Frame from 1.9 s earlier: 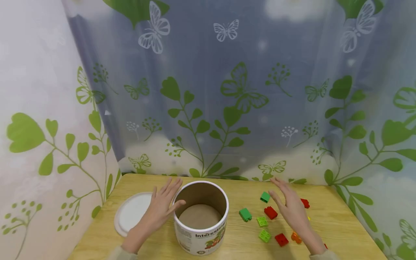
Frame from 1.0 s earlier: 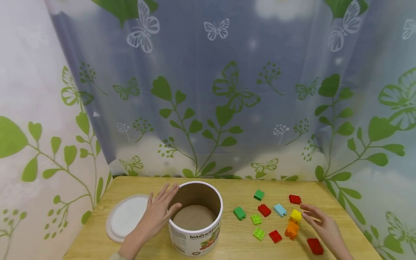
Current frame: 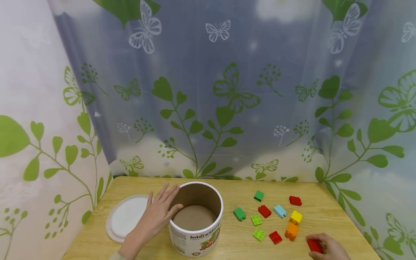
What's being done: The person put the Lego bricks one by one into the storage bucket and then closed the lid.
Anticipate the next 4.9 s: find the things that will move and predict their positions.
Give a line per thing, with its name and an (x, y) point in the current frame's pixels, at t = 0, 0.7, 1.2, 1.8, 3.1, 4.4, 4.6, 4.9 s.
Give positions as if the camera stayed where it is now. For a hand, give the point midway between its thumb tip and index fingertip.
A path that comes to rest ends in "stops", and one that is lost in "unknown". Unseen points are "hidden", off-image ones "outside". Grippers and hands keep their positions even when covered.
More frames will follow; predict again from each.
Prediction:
red Lego brick: (315, 246) (309, 222) (288, 205) (252, 191) (197, 194) (191, 226) stops
right hand: (301, 239) (296, 217) (276, 201) (243, 187) (192, 192) (207, 181) (218, 180) (241, 182)

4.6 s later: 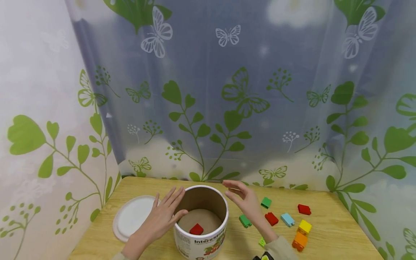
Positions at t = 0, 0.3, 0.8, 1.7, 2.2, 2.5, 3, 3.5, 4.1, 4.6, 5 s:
yellow Lego brick: (305, 227) (305, 227) (305, 227) (304, 228) (303, 228) (303, 226) (297, 210) (282, 198) (259, 190) (232, 185) (215, 187)
right hand: (224, 184) (247, 187) (284, 195) (298, 222) (297, 223) (297, 221) (290, 205) (277, 193) (255, 186) (229, 183) (214, 184)

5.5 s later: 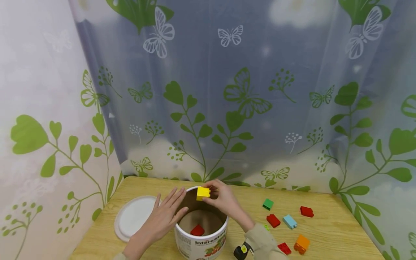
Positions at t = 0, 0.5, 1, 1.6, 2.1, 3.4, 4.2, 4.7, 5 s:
yellow Lego brick: (203, 194) (201, 197) (216, 227) stops
orange Lego brick: (302, 244) (302, 244) (302, 244) (302, 244) (302, 244) (302, 244) (300, 243) (300, 242) (297, 232)
right hand: (203, 189) (202, 193) (202, 190) (216, 184) (239, 186) (294, 225) (292, 236) (291, 234) (289, 225)

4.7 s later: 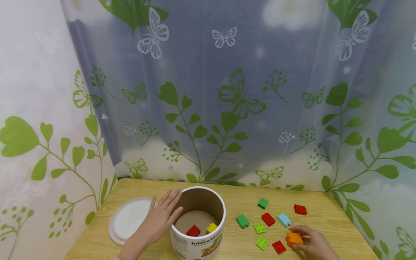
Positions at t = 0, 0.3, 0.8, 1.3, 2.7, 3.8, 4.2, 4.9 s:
orange Lego brick: (294, 239) (291, 229) (283, 215) (268, 203) (202, 194) (189, 222) stops
right hand: (286, 232) (283, 223) (274, 208) (260, 197) (200, 191) (198, 191) (207, 187) (238, 182)

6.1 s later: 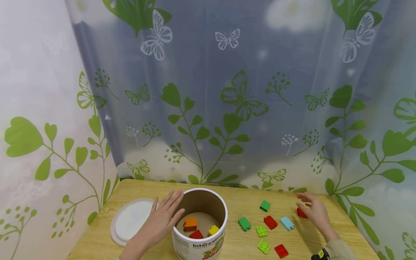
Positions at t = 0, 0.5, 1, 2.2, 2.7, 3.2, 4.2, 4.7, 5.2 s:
red Lego brick: (302, 213) (303, 211) (303, 213) (289, 201) (277, 195) (262, 188) (221, 185) (209, 192) (205, 200)
right hand: (292, 196) (295, 206) (296, 208) (281, 196) (270, 190) (255, 184) (216, 182) (205, 189) (201, 196)

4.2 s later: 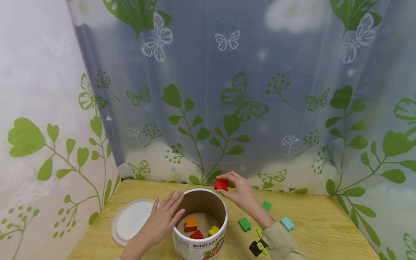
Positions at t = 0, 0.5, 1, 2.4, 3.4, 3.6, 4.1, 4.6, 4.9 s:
red Lego brick: (221, 185) (210, 192) (205, 200) (205, 226) stops
flat red Lego brick: (282, 251) (282, 251) (282, 251) (282, 251) (282, 251) (282, 251) (281, 251) (281, 250) (281, 243)
right hand: (217, 182) (206, 189) (201, 197) (227, 189) (266, 214) (269, 222) (272, 241) (273, 244) (273, 237)

